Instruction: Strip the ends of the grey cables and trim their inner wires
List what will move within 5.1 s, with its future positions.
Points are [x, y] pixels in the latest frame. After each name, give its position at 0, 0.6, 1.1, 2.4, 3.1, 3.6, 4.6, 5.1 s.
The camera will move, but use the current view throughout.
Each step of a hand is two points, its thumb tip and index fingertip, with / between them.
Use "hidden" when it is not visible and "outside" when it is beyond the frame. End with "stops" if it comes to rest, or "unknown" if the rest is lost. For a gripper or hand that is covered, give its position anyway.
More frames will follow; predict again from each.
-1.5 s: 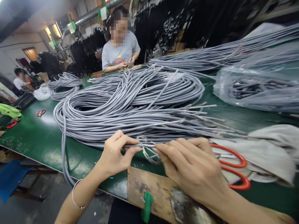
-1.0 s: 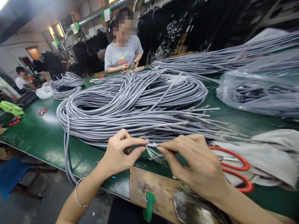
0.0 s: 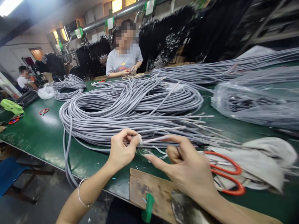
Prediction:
grey cable: [142, 142] [135, 146] [144, 144] [148, 149] [147, 148] [147, 149] [150, 148] [152, 147]
thin dark metal pick: [179, 152] [167, 156] hidden hidden hidden hidden hidden hidden
left hand: [142, 136]/[140, 139] [133, 127]/[131, 135] [147, 147]/[148, 144] [147, 151]/[153, 149] [149, 151]/[151, 147] [149, 151]/[151, 147] [151, 152]/[151, 148] [151, 148]/[153, 148]
right hand: [147, 151]/[157, 144] [148, 148]/[145, 151] [184, 146]/[189, 153] [162, 144]/[165, 153] [162, 147]/[164, 154] [160, 147]/[162, 152] [155, 144]/[158, 151] [156, 144]/[157, 152]

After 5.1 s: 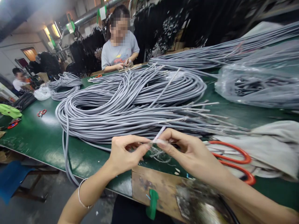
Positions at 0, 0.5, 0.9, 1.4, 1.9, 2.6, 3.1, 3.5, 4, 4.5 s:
grey cable: [150, 143] [141, 141] [141, 145] [140, 147] [141, 151] [137, 158] [137, 149] [140, 149] [147, 143] [142, 140]
thin dark metal pick: hidden hidden hidden [169, 162] [172, 174] hidden hidden [163, 155] [169, 161] hidden
left hand: [150, 144]/[152, 144] [138, 132]/[135, 138] [139, 132]/[135, 136] [139, 128]/[135, 135] [135, 129]/[134, 136] [139, 125]/[138, 139] [124, 124]/[129, 134] [125, 118]/[125, 134] [146, 150]/[157, 146] [139, 138]/[144, 143]
right hand: [154, 141]/[157, 147] [182, 136]/[186, 130] [144, 147]/[150, 136] [153, 145]/[150, 150] [147, 153]/[149, 148] [141, 155]/[137, 158] [139, 148]/[146, 133] [145, 147]/[144, 155] [151, 145]/[146, 151] [161, 135]/[163, 144]

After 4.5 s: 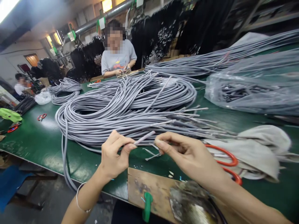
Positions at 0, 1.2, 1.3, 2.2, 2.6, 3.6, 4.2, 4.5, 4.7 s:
grey cable: [136, 143] [134, 145] [127, 142] [121, 138] [139, 146] [124, 160] [162, 149] [162, 145] [160, 144]
thin dark metal pick: hidden [164, 154] [155, 157] hidden hidden [186, 169] [199, 164] hidden hidden
left hand: [132, 142]/[138, 146] [128, 137]/[125, 147] [124, 132]/[119, 142] [116, 128]/[113, 137] [140, 146]/[143, 142] [99, 156]/[98, 156] [164, 141]/[171, 140] [161, 147]/[163, 146] [162, 145]/[164, 145]
right hand: [153, 139]/[156, 147] [145, 142]/[142, 145] [139, 141]/[136, 145] [157, 135]/[136, 133] [147, 143]/[144, 144] [160, 159]/[167, 157] [167, 147]/[171, 154] [166, 140]/[163, 144] [187, 134]/[180, 135]

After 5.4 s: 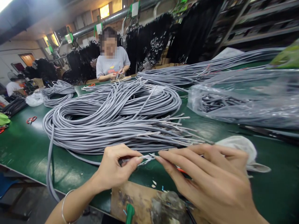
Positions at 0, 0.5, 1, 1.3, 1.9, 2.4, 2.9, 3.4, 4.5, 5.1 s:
grey cable: [143, 157] [141, 157] [141, 159] [140, 157] [143, 164] [141, 166] [134, 152] [129, 148] [125, 150] [122, 146]
thin dark metal pick: hidden hidden hidden hidden hidden [172, 177] [147, 175] [165, 161] [145, 189] [155, 197]
white cable wrapping strip: hidden hidden hidden hidden hidden hidden [140, 154] [139, 153] [131, 157] [131, 160]
left hand: [142, 157]/[145, 160] [137, 156]/[143, 159] [136, 156]/[143, 161] [135, 155]/[142, 159] [138, 161]/[142, 164] [139, 159]/[142, 173] [131, 151]/[133, 154] [130, 153]/[133, 156] [124, 151]/[129, 152] [122, 143]/[127, 144]
right hand: [162, 152]/[161, 157] [159, 155]/[156, 159] [151, 156]/[151, 164] [146, 155]/[152, 168] [148, 159]/[146, 154] [146, 164]/[142, 163] [145, 155]/[142, 161] [143, 158]/[148, 168] [133, 164]/[142, 180] [132, 173]/[140, 189]

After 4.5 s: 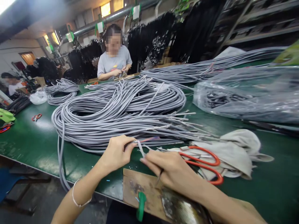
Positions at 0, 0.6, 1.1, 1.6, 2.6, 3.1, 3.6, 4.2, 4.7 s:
grey cable: [135, 142] [134, 142] [134, 138] [114, 132] [118, 141] [123, 138] [112, 137] [120, 134] [118, 136]
orange-handled scissors: [194, 160] [194, 160] [188, 157] [182, 152] [149, 128] [147, 135] [145, 136] [145, 146] [141, 150]
thin dark metal pick: [159, 177] [171, 182] [133, 165] stops
white cable wrapping strip: [141, 150] [142, 151] [148, 142] [148, 131] [151, 155] [138, 165] stops
left hand: [135, 144]/[139, 145] [133, 136]/[137, 138] [133, 138]/[135, 135] [122, 131]/[129, 132] [134, 141]/[133, 141] [138, 137]/[140, 133] [126, 131]/[123, 132] [129, 135]/[127, 140] [124, 137]/[127, 148]
right hand: [146, 155]/[154, 169] [146, 162]/[154, 177] [202, 163]/[186, 157] [172, 149]/[177, 144] [133, 135]/[145, 133] [129, 140]/[142, 139] [130, 138]/[141, 138] [135, 144]/[142, 143] [137, 147]/[140, 148]

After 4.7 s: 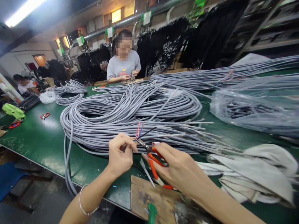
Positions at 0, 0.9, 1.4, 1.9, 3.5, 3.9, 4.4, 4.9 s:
grey cable: [134, 140] [77, 214] outside outside outside outside hidden hidden
grey cable: hidden hidden hidden hidden [60, 145] [137, 154] [157, 168] [185, 182]
orange-handled scissors: [153, 157] [193, 179] [204, 171] [214, 164] stops
thin dark metal pick: [139, 170] [139, 170] [139, 170] [139, 170] hidden [154, 170] [182, 174] [265, 192]
left hand: [135, 142]/[137, 154] outside [92, 150]/[95, 146] [90, 140]/[91, 139] [73, 149]/[75, 149] [132, 154]/[132, 153] [151, 169]/[149, 177] [179, 193]/[178, 194]
right hand: [148, 154]/[151, 156] [185, 175]/[204, 183] unknown

